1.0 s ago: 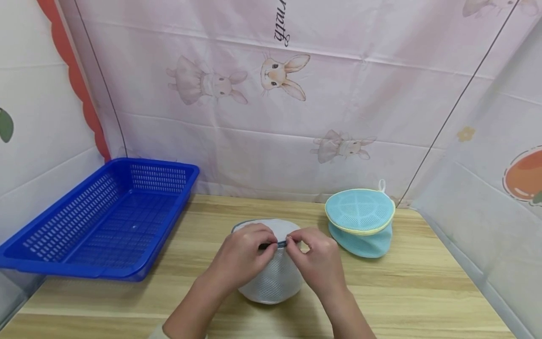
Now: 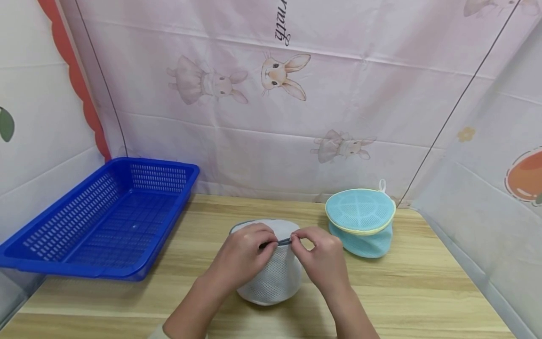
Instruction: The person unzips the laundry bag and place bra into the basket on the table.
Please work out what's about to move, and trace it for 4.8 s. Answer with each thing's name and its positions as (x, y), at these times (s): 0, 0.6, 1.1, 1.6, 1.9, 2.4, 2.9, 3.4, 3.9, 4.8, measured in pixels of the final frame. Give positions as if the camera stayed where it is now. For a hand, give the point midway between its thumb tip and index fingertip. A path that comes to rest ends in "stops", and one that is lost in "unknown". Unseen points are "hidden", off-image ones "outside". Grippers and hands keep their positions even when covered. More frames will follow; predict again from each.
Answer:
white mesh laundry bag: (272, 269) (273, 269) (273, 271) (272, 268) (271, 269) (270, 274) (271, 270) (270, 275) (271, 273) (268, 280)
right hand: (290, 236) (286, 238) (281, 240) (290, 236) (284, 240) (278, 242) (289, 236) (278, 241) (284, 238) (276, 248)

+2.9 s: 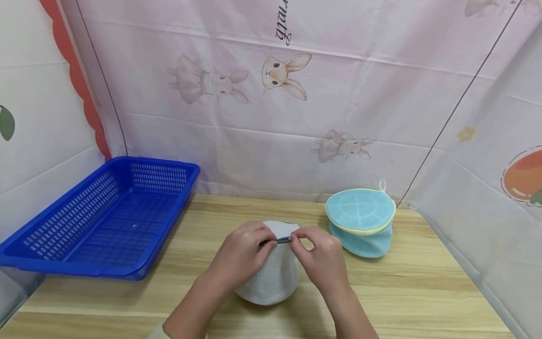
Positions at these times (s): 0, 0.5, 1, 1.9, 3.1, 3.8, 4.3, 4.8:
white mesh laundry bag: (272, 269) (271, 274) (271, 273) (268, 280) (268, 281) (271, 274) (282, 284) (279, 290)
left hand: (272, 243) (275, 245) (274, 246) (273, 251) (274, 249) (246, 247) (262, 276) (269, 285)
right hand: (290, 236) (279, 241) (285, 238) (277, 247) (278, 249) (306, 236) (309, 232) (284, 249)

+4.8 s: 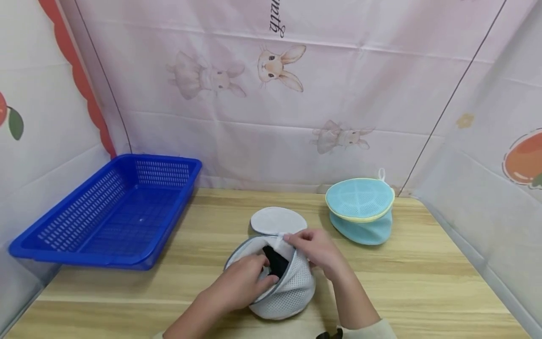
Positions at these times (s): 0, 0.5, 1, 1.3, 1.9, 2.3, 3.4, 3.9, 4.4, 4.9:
white mesh laundry bag: (279, 278) (268, 258) (259, 252) (258, 246) (254, 249) (249, 240) (249, 240) (248, 237) (238, 212) (226, 200)
black bra: (275, 261) (261, 243) (262, 234) (260, 232) (261, 209) (218, 193) hidden (148, 234) stops
left hand: (270, 273) (254, 247) (259, 241) (254, 241) (260, 211) (220, 188) unknown
right hand: (283, 239) (287, 241) (279, 236) (281, 228) (273, 230) (268, 238) (271, 240) (276, 235) (280, 233) (290, 225)

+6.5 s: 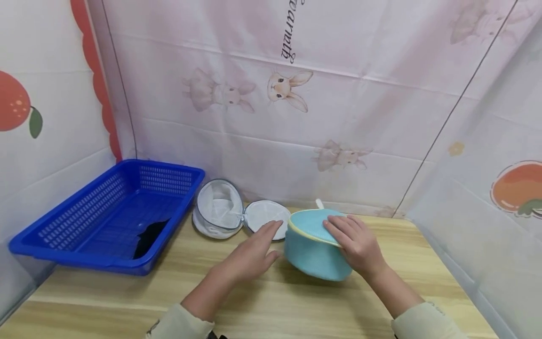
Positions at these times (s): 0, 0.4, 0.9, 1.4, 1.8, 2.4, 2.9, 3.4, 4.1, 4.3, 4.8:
turquoise mesh laundry bag: (318, 244) (313, 255) (312, 251) (310, 250) (309, 255) (300, 254) (300, 254) (291, 257) stops
left hand: (278, 236) (288, 240) (303, 249) (286, 236) (277, 235) (283, 236) (273, 234) (282, 228) stops
right hand: (326, 226) (321, 235) (305, 242) (305, 242) (310, 245) (305, 239) (315, 236) (282, 227) (285, 228) (284, 226) (290, 223)

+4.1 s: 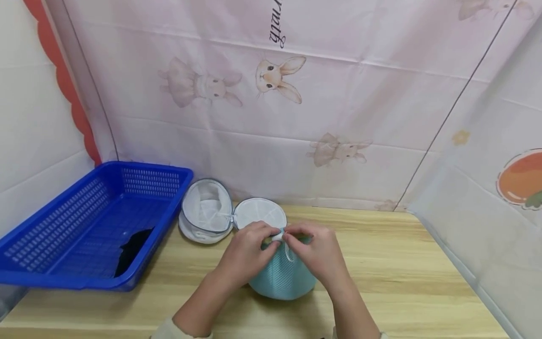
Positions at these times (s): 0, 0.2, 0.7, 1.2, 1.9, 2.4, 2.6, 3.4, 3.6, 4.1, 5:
left hand: (277, 238) (277, 236) (277, 238) (280, 239) (276, 238) (278, 237) (281, 237) (269, 229) (275, 233) (274, 232) (280, 235)
right hand: (279, 234) (278, 232) (284, 229) (286, 228) (286, 229) (285, 229) (280, 231) (287, 227) (283, 229) (288, 227) (278, 232)

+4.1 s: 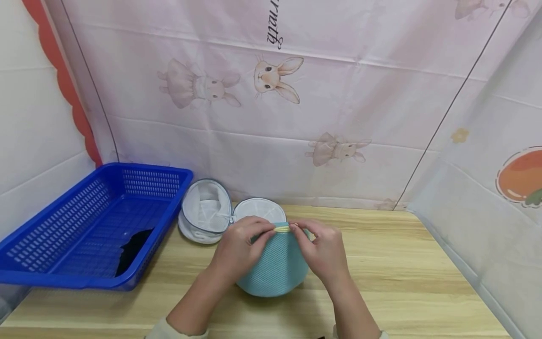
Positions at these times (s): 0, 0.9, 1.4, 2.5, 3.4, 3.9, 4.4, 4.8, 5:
right hand: (286, 226) (276, 232) (283, 227) (281, 227) (285, 225) (278, 229) (290, 222) (285, 226) (278, 231)

